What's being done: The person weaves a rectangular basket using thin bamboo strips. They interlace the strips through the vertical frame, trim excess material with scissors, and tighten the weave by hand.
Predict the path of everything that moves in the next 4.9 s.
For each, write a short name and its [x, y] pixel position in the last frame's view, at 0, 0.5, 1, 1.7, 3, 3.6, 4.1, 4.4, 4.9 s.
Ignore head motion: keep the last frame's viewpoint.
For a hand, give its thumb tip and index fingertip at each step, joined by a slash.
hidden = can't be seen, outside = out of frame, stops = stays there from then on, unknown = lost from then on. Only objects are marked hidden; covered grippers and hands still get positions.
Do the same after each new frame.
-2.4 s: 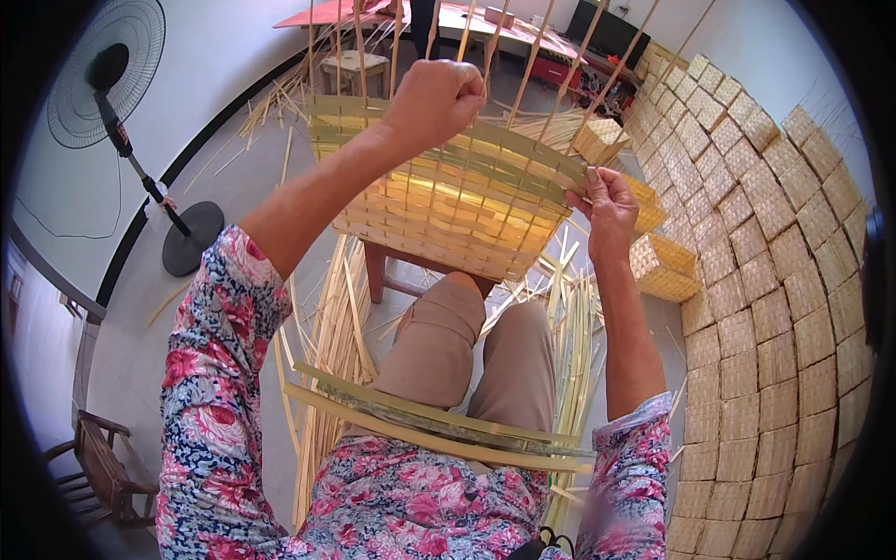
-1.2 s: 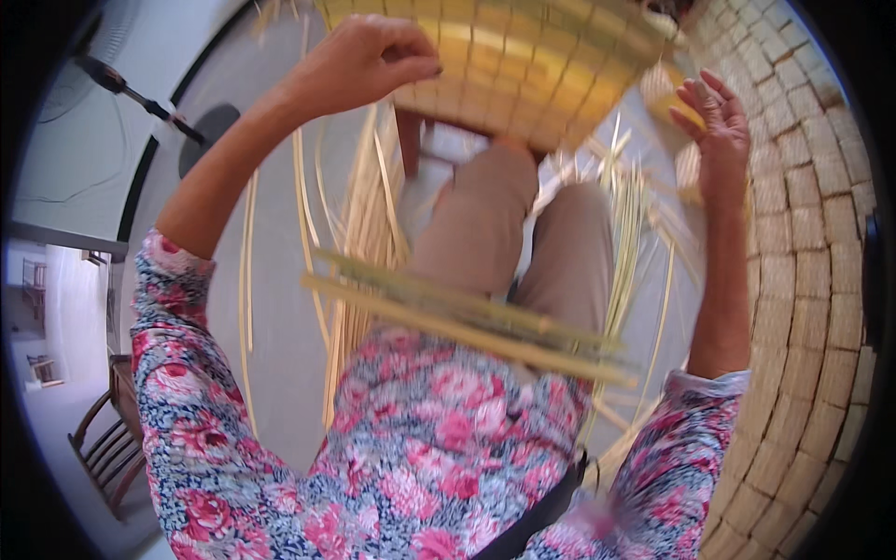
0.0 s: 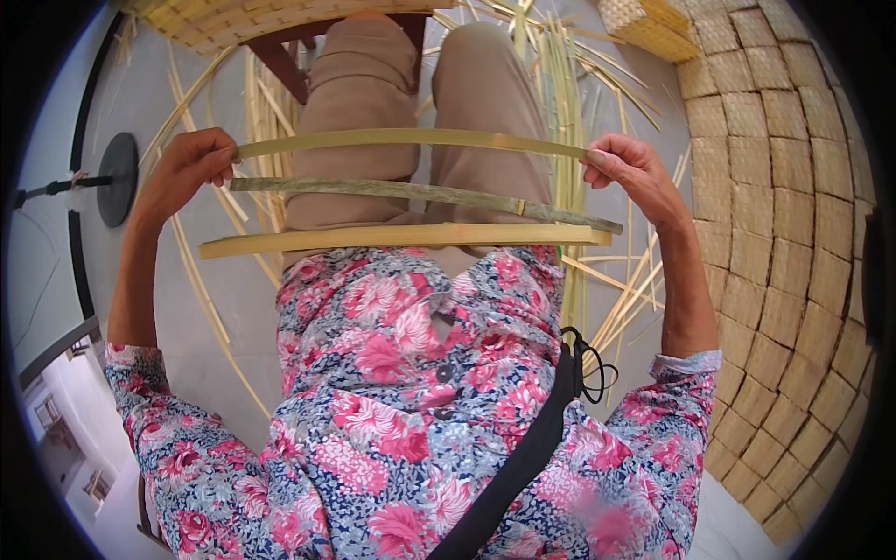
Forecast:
yellow-green bamboo strip: [406, 235] [406, 235] [397, 175] [407, 149] [371, 114] [384, 106] [389, 90] [409, 78] [398, 103]
bunch of yellow-green bamboo strips: [406, 238] [406, 238] [418, 215] [423, 216] [412, 215] stops
long pale yellow bamboo strip: hidden hidden hidden hidden hidden hidden [557, 219] [637, 146] [637, 41]
left hand: [232, 147]/[229, 164] [220, 154]/[221, 128] [234, 237]/[235, 226] [232, 221]/[239, 222] [206, 190]/[204, 191] [200, 187]/[192, 194] [218, 184]/[206, 186] [234, 181]/[224, 188] [221, 190]/[222, 176]
right hand: [595, 151]/[587, 162] [603, 176]/[599, 161] [607, 208]/[598, 209] [609, 213]/[599, 191] [497, 252]/[494, 244] [495, 254]/[494, 246] [556, 218]/[555, 217] [628, 140]/[631, 136] outside

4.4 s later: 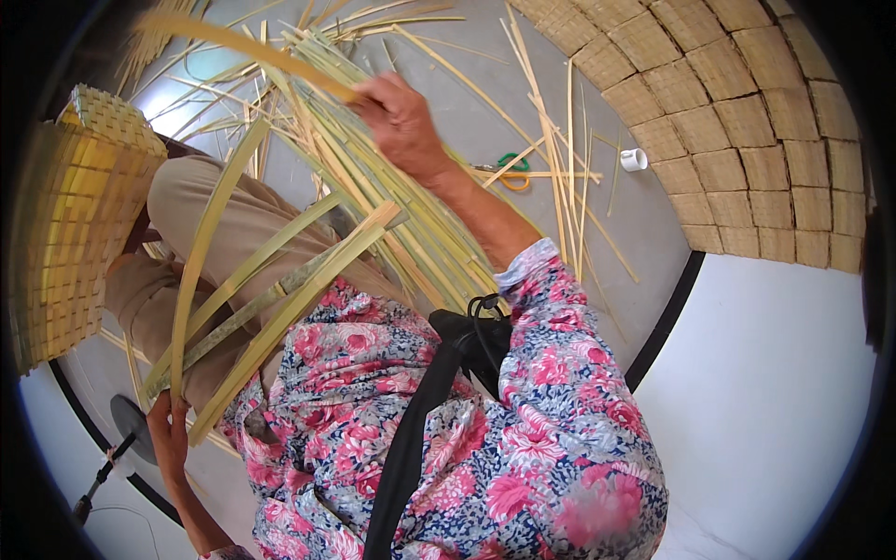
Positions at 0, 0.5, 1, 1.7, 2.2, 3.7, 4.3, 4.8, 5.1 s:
yellow-green bamboo strip: [203, 238] [206, 269] [186, 348] stops
long pale yellow bamboo strip: [367, 102] [198, 97] [111, 228] hidden hidden [34, 279] [76, 290] [92, 340] [98, 378]
right hand: [354, 107]/[353, 102] [139, 125]/[144, 120] [130, 213]/[135, 226] [83, 88]/[90, 97] unknown

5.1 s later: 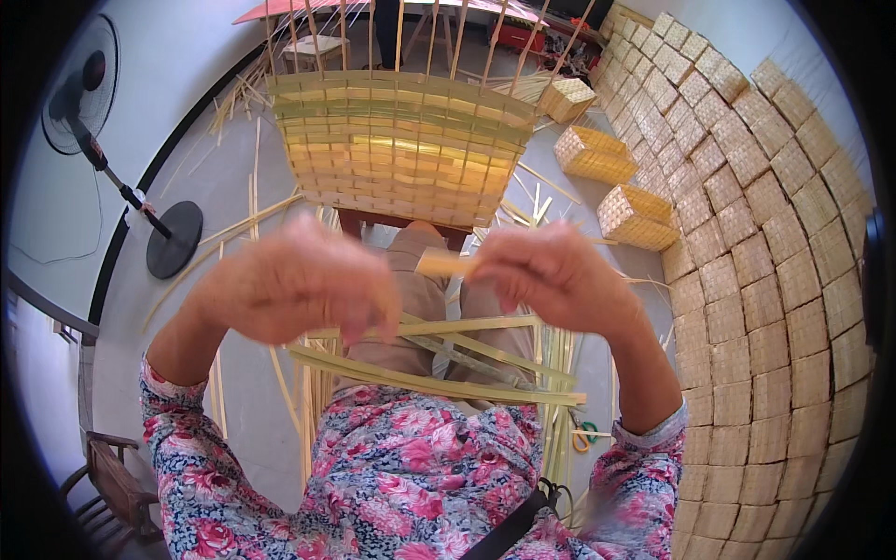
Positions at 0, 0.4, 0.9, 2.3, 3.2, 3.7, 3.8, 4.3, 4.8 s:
long pale yellow bamboo strip: [469, 266] [570, 165] [563, 212] [403, 208] [405, 271] [422, 267] [425, 265] [404, 254] [350, 334]
pale yellow bamboo strip piece: [301, 231] [385, 221] [534, 213] [358, 181] [315, 254] [303, 275] [309, 281] [283, 260] [289, 283]
left hand: [370, 306]/[379, 312] [433, 52]/[454, 28] [521, 85]/[509, 65] [217, 84]/[224, 77] [429, 281]/[402, 292] [433, 275]/[402, 293] [434, 273]/[403, 290] [401, 265]/[383, 269] [344, 328]/[348, 336]
right hand: [486, 274]/[486, 281] [553, 133]/[532, 131] [548, 126]/[525, 118] [480, 275]/[470, 292] [463, 284]/[458, 292] [469, 267]/[464, 271] [464, 261]/[462, 264] [439, 250]/[441, 251] [410, 363]/[405, 357]

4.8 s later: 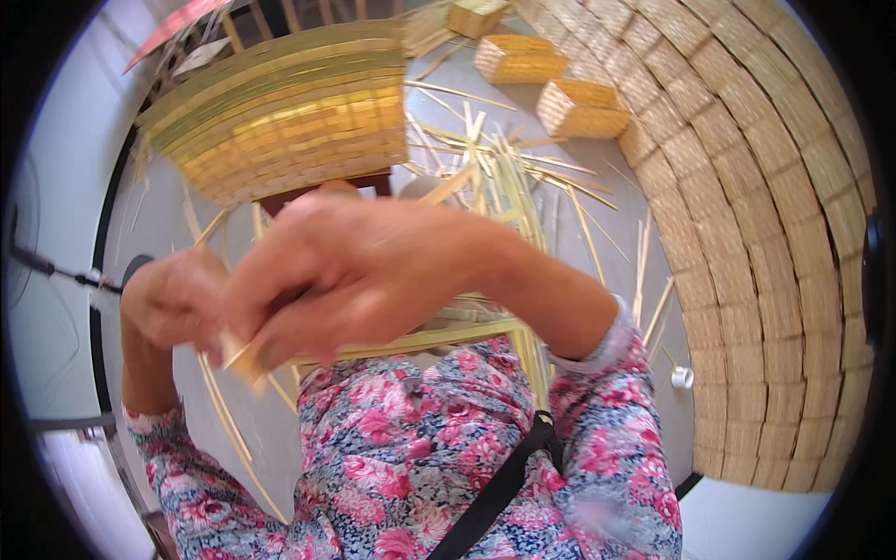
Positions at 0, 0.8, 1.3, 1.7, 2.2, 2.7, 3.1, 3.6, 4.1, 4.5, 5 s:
long pale yellow bamboo strip: [231, 343] [204, 207] [282, 250] [351, 231] [378, 72] outside outside outside outside outside [237, 45]
pale yellow bamboo strip piece: [210, 301] [227, 209] [282, 266] [337, 236] [368, 252] stops
pale yellow bamboo strip piece: [441, 193] [429, 291] [385, 326] stops
left hand: [235, 336]/[248, 340] [246, 163]/[249, 191] [378, 213]/[365, 234] [466, 224]/[452, 227] [203, 52]/[207, 48] [154, 19]/[151, 36] [206, 2]/outside outside [344, 18]/outside [334, 68]/[356, 47] [331, 51]/[342, 27]
right hand: [283, 358]/[279, 352] [283, 312]/[289, 309] [430, 190]/[421, 180] [484, 211]/[483, 210] [557, 140]/[552, 144] [492, 25]/[482, 24] [438, 22]/[435, 22] [412, 34]/[412, 34] [417, 39]/[415, 39] [405, 12]/[405, 13] [417, 20]/[399, 11]

